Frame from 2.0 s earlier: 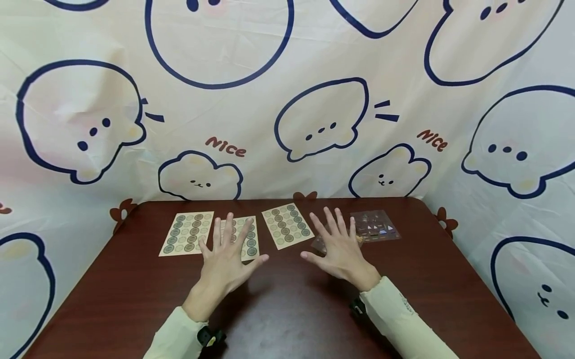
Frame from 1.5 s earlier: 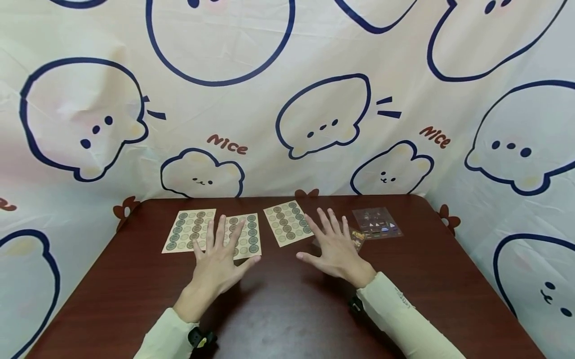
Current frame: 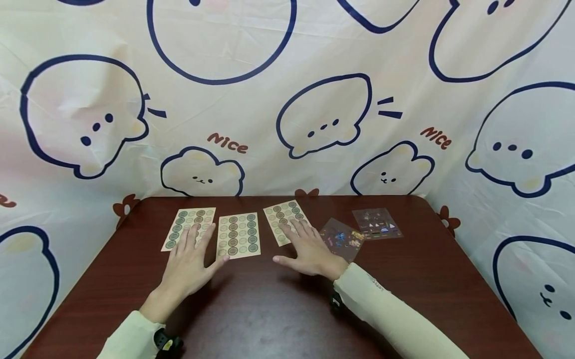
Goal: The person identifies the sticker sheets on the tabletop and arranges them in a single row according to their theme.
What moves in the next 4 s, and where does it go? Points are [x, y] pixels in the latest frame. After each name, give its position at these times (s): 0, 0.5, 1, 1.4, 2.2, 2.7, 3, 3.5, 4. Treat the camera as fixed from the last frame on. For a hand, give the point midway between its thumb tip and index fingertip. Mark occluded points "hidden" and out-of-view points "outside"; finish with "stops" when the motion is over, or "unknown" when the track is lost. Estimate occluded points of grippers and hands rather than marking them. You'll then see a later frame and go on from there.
cream sheet of round stickers: [189, 228] [189, 228] [189, 228] [189, 228] [189, 228] [189, 228] [190, 226] [188, 231] [186, 243]
left hand: [215, 240] [208, 241] [198, 238] [195, 237] [179, 230] [175, 229] [173, 228] [171, 234] [170, 249]
right hand: [271, 240] [261, 240] [250, 236] [244, 232] [230, 235] [224, 241] [219, 243] [217, 245] [215, 249]

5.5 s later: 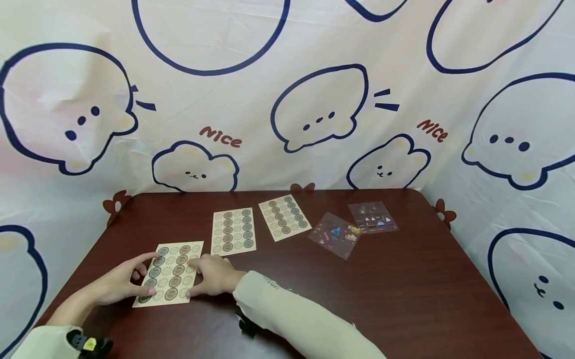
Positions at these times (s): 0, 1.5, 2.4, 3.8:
cream sheet of round stickers: [169, 273] [169, 274] [170, 273] [168, 297]
left hand: [153, 271] [153, 271] [151, 270] [147, 292]
right hand: [181, 281] [181, 278] [182, 280] [178, 306]

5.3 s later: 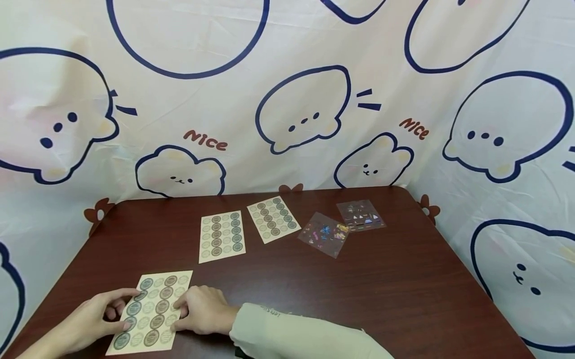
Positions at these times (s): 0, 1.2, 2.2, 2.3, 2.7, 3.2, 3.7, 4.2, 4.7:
left hand: [133, 307] [132, 307] [136, 292] [138, 289] [148, 278] [168, 267] [182, 260] [187, 253] [194, 246]
right hand: [164, 318] [166, 318] [177, 307] [180, 304] [192, 289] [207, 272] [218, 263] [223, 251] [227, 245]

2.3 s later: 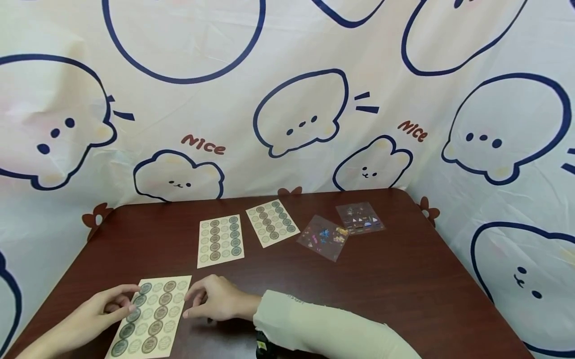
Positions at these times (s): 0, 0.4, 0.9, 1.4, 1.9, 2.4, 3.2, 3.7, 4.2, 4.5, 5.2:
left hand: [135, 295] [146, 284] [166, 272] [180, 265] [185, 257] [192, 251] [201, 239] [204, 238] [203, 239] stops
right hand: [178, 309] [190, 294] [205, 277] [216, 267] [221, 256] [225, 249] [226, 240] stops

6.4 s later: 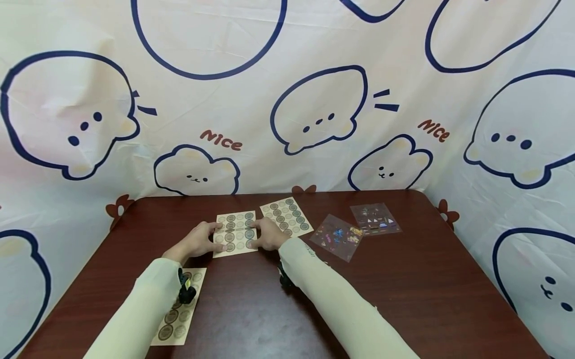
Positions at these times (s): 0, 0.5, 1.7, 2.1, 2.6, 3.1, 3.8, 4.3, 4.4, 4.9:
cream sheet of round stickers: [236, 232] [236, 233] [236, 235] [234, 237] [235, 239] [234, 241] [234, 242] [236, 246] stops
left hand: [218, 236] [219, 236] [221, 237] [219, 239] [218, 239] [217, 240] [216, 240] [218, 245] stops
right hand: [243, 235] [242, 235] [243, 235] [241, 236] [241, 236] [241, 239] [241, 238] [244, 242] stops

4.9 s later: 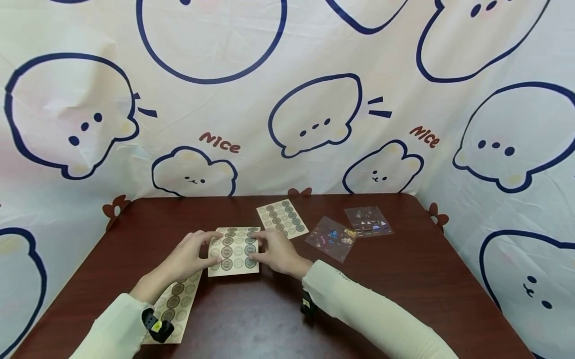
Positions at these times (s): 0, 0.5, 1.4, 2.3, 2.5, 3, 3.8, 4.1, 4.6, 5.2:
cream sheet of round stickers: [234, 250] [234, 254] [232, 263] [228, 279] [226, 283] [224, 291] [222, 301] stops
left hand: [217, 248] [216, 251] [214, 260] [210, 275] [207, 277] [206, 287] [204, 299] stops
right hand: [243, 246] [242, 250] [241, 259] [238, 277] [237, 281] [236, 290] [236, 299] stops

